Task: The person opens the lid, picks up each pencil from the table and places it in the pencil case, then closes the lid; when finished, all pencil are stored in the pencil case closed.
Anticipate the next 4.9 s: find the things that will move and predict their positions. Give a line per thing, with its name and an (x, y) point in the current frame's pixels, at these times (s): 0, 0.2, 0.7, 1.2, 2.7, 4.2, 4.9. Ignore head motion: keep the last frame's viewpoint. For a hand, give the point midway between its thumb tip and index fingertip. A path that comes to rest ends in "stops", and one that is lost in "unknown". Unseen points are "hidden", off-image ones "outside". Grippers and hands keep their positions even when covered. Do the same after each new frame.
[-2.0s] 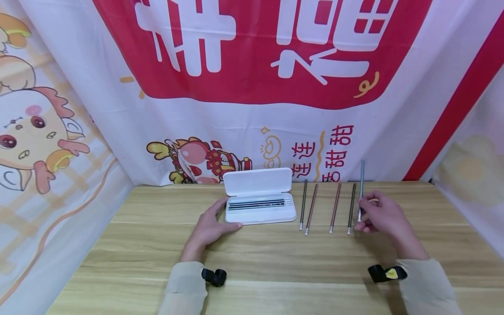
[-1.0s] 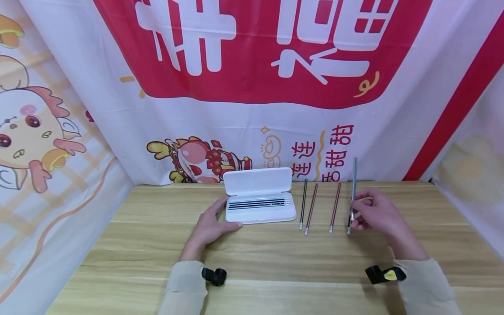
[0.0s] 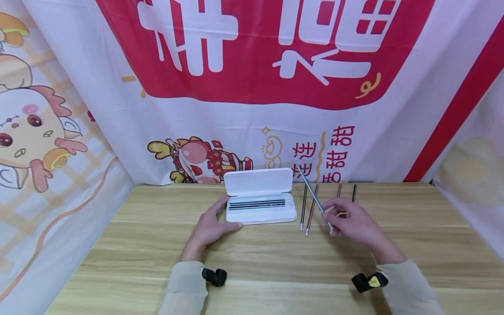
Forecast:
light blue striped pencil: (314, 197) (308, 198) (286, 192) (274, 200) (259, 198) stops
right hand: (317, 212) (313, 214) (303, 205) (294, 200) (281, 195) (320, 203) (346, 222)

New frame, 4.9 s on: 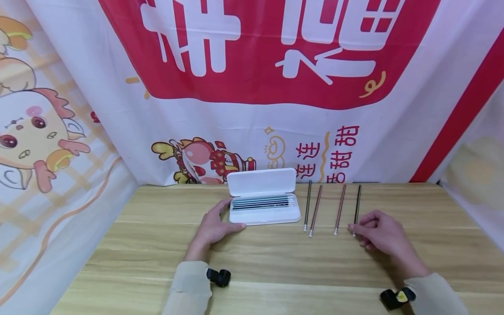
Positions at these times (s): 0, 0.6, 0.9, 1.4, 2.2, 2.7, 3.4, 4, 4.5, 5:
black pencil with white lettering: (357, 209) (356, 208) (357, 208) (357, 209) (360, 207) (363, 206) (350, 194) (310, 204) (280, 200) (265, 205)
right hand: (350, 223) (352, 227) (355, 229) (356, 231) (359, 225) (362, 225) (356, 215) (335, 211) (306, 197) (287, 198)

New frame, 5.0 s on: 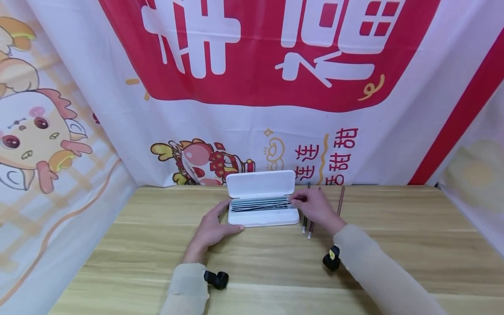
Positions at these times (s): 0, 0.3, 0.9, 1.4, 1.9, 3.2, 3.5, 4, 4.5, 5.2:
right hand: (286, 200) (283, 204) (283, 206) (287, 201) (308, 201) (331, 222) (330, 226) (334, 227) stops

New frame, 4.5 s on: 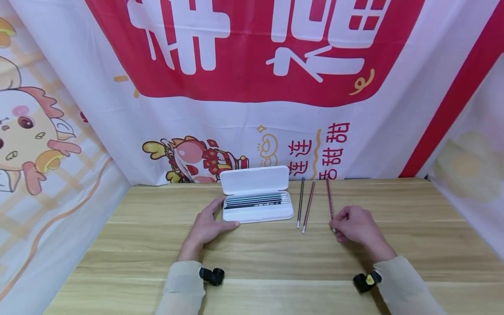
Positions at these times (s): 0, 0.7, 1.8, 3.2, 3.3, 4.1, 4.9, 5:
red striped pencil: (330, 205) (330, 205) (341, 189) (278, 199) (270, 198) (255, 204) stops
right hand: (329, 223) (330, 223) (343, 206) (301, 200) (294, 196) (276, 198) (276, 196) (279, 192)

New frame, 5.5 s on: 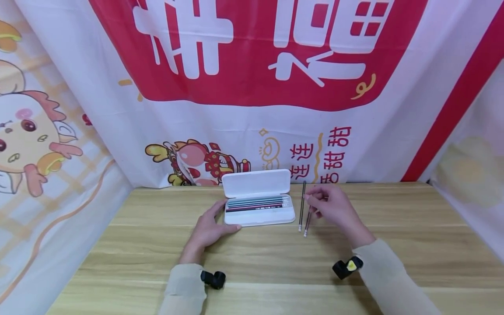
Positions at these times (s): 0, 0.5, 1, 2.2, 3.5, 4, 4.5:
red striped pencil: (310, 212) (310, 212) (311, 209) (320, 212) (322, 200) (315, 194) (289, 202)
right hand: (301, 195) (305, 217) (304, 221) (317, 226) (322, 214) (317, 211) (304, 215)

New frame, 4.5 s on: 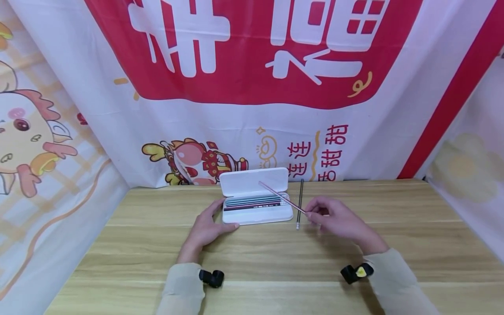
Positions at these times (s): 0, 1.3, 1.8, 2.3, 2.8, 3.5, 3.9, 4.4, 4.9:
red striped pencil: (287, 200) (254, 203) stops
right hand: (302, 213) (270, 200) (269, 199) (267, 199) (276, 190) (299, 194) (299, 210) (296, 218) (298, 221)

